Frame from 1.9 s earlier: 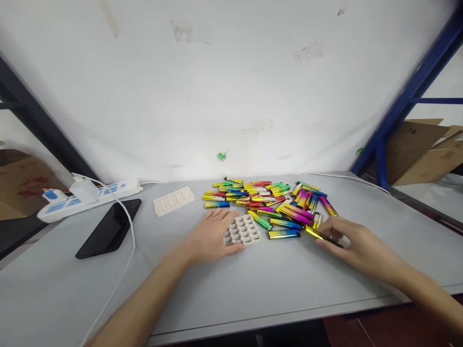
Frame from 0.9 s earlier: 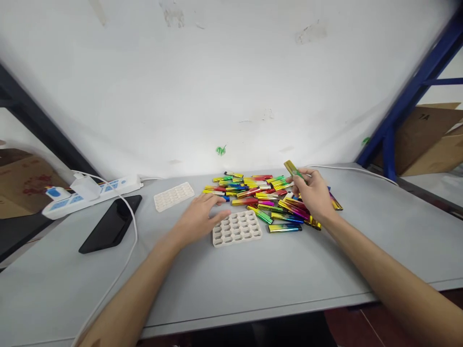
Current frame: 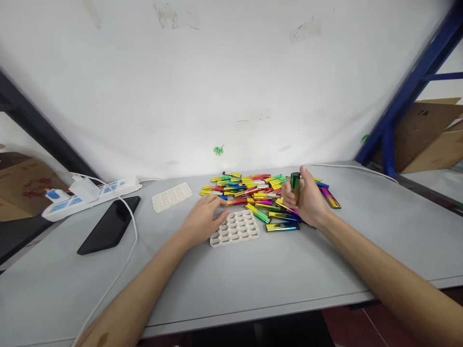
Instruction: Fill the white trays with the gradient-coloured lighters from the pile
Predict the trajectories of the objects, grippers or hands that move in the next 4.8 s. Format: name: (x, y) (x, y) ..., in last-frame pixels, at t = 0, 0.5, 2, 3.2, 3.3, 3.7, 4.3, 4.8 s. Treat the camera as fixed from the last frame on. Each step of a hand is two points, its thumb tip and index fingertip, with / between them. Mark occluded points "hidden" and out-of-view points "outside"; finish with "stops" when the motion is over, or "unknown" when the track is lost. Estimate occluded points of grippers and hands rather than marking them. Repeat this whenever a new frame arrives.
white slotted tray: (234, 228) (234, 228) (241, 233) (245, 236) (246, 236) (244, 236) (236, 233) (236, 234)
green-gold gradient lighter: (295, 183) (298, 186) (291, 191) (227, 213) (224, 214) (222, 216) (214, 215) (214, 215)
left hand: (228, 211)/(227, 209) (229, 213)/(229, 211) (228, 263)/(231, 221) (232, 263)/(228, 225) (232, 263)/(226, 228) (232, 262)/(225, 229) (224, 258)/(213, 230) (223, 256)/(212, 229)
right hand: (299, 165)/(292, 192) (294, 174)/(300, 196) (289, 178)/(296, 199) (228, 206)/(228, 200) (224, 209)/(224, 202) (219, 218)/(219, 209) (261, 200)/(260, 197) (264, 196)/(264, 194)

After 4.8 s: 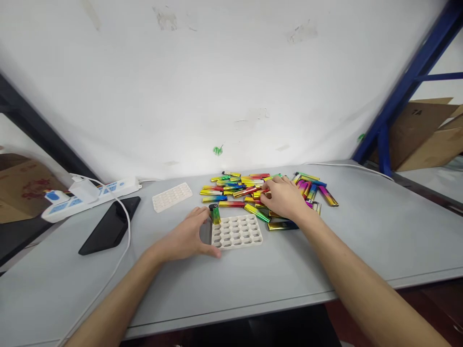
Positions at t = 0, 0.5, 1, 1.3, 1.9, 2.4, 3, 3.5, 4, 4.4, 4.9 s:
silver-gold gradient lighter: (266, 192) (264, 178) (260, 193) (266, 187) (259, 191) (253, 196) (249, 198) (233, 207) (227, 213) (219, 216) (219, 216)
left hand: (224, 254)/(213, 228) (224, 254)/(212, 229) (224, 255)/(212, 229) (225, 255)/(213, 229) (223, 252)/(213, 229) (223, 252)/(212, 228) (223, 258)/(213, 230) (223, 227)/(221, 227) stops
right hand: (264, 195)/(264, 193) (262, 178)/(260, 176) (257, 175)/(253, 182) (265, 169)/(253, 182) (259, 173)/(263, 198) (251, 184)/(256, 202) (248, 185)/(248, 205) (232, 200)/(231, 200) (223, 215)/(222, 213) (246, 191)/(251, 203) (245, 206)/(253, 211)

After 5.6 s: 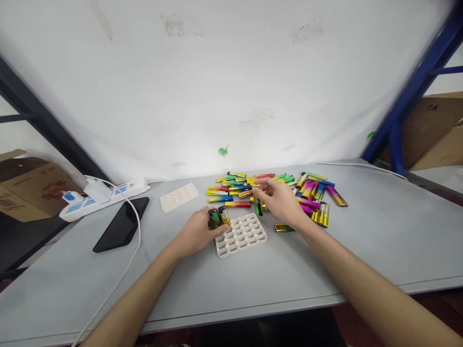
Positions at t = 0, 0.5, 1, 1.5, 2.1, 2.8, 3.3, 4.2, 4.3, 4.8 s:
green-gold gradient lighter: (258, 205) (250, 181) (265, 186) (263, 187) (265, 190) (259, 193) (234, 211) (233, 216) stops
left hand: (229, 223)/(220, 224) (230, 224)/(221, 224) (230, 223)/(224, 223) (229, 219)/(224, 222) (229, 218)/(224, 222) (230, 221)/(224, 222) (231, 225)/(229, 204) (233, 224)/(233, 213) (233, 225)/(232, 215) (229, 229)/(231, 218)
right hand: (253, 189)/(253, 186) (257, 189)/(259, 183) (255, 183)/(260, 192) (263, 174)/(257, 189) (264, 178)/(265, 198) (257, 181)/(254, 201) (236, 209)/(230, 203) (243, 199)/(235, 201) (247, 200)/(244, 198) (245, 200)/(249, 198)

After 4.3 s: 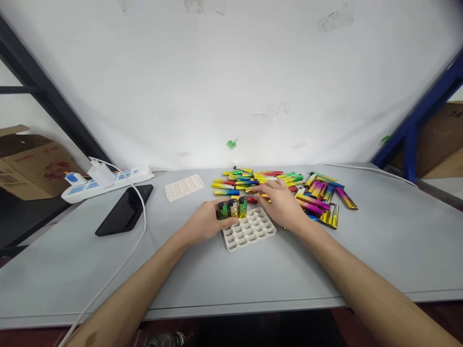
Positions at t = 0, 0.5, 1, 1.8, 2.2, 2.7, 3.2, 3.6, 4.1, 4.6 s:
red-gold gradient lighter: (251, 200) (255, 190) (279, 187) (277, 190) (275, 192) (270, 195) (254, 205) stops
blue-gold gradient lighter: (226, 192) (226, 192) (226, 192) (223, 198) (220, 202) (219, 201) (220, 198) (221, 197) (223, 195) (230, 192)
left hand: (241, 219)/(239, 209) (237, 223)/(238, 211) (227, 201)/(237, 196) (213, 206)/(222, 200) (217, 208)/(222, 202) (212, 205)/(220, 197) (215, 201)/(219, 194) (216, 198)/(220, 194) (220, 197)/(214, 196) (226, 196)/(218, 196)
right hand: (256, 195)/(251, 193) (255, 194)/(258, 193) (273, 170)/(268, 178) (273, 176)/(272, 195) (269, 182)/(272, 198) (267, 178)/(257, 194) (250, 201)/(252, 201) (249, 201)/(256, 202) (247, 206)/(259, 208) (258, 184)/(252, 194)

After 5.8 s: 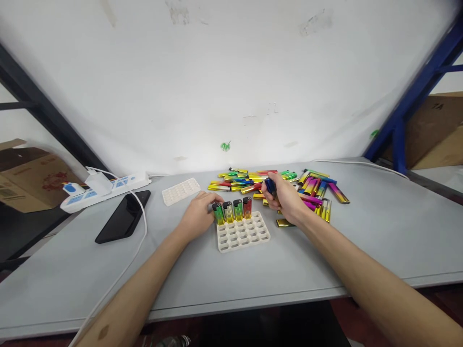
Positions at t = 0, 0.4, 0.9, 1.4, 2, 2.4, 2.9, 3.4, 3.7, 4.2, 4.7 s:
blue-gold gradient lighter: (271, 187) (269, 189) (268, 189) (255, 200) (256, 205) stops
green-gold gradient lighter: hidden hidden hidden hidden hidden hidden (271, 202) (266, 175) (265, 177) (277, 183) (278, 183)
right hand: (266, 173)/(265, 189) (265, 178)/(261, 182) (265, 177)/(259, 182) (248, 191)/(248, 190) (251, 190)/(252, 199) (268, 189)/(266, 192) (268, 208)/(265, 203) (269, 172)/(277, 179) (266, 178)/(269, 174) (274, 169)/(276, 188) (274, 170)/(274, 188)

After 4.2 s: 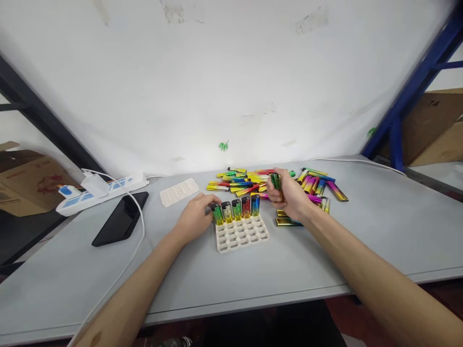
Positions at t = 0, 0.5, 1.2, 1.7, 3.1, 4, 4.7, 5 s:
green-gold gradient lighter: (276, 182) (276, 182) (267, 173) (225, 215) (219, 219) stops
magenta-gold gradient lighter: hidden hidden hidden (290, 208) (290, 206) (290, 182) (296, 184) (295, 186)
right hand: (272, 168)/(274, 187) (272, 169)/(272, 187) (264, 172)/(264, 178) (232, 219)/(232, 209) (300, 210)/(304, 206) (291, 167)/(286, 185) (292, 172)/(282, 176) (291, 175)/(283, 181)

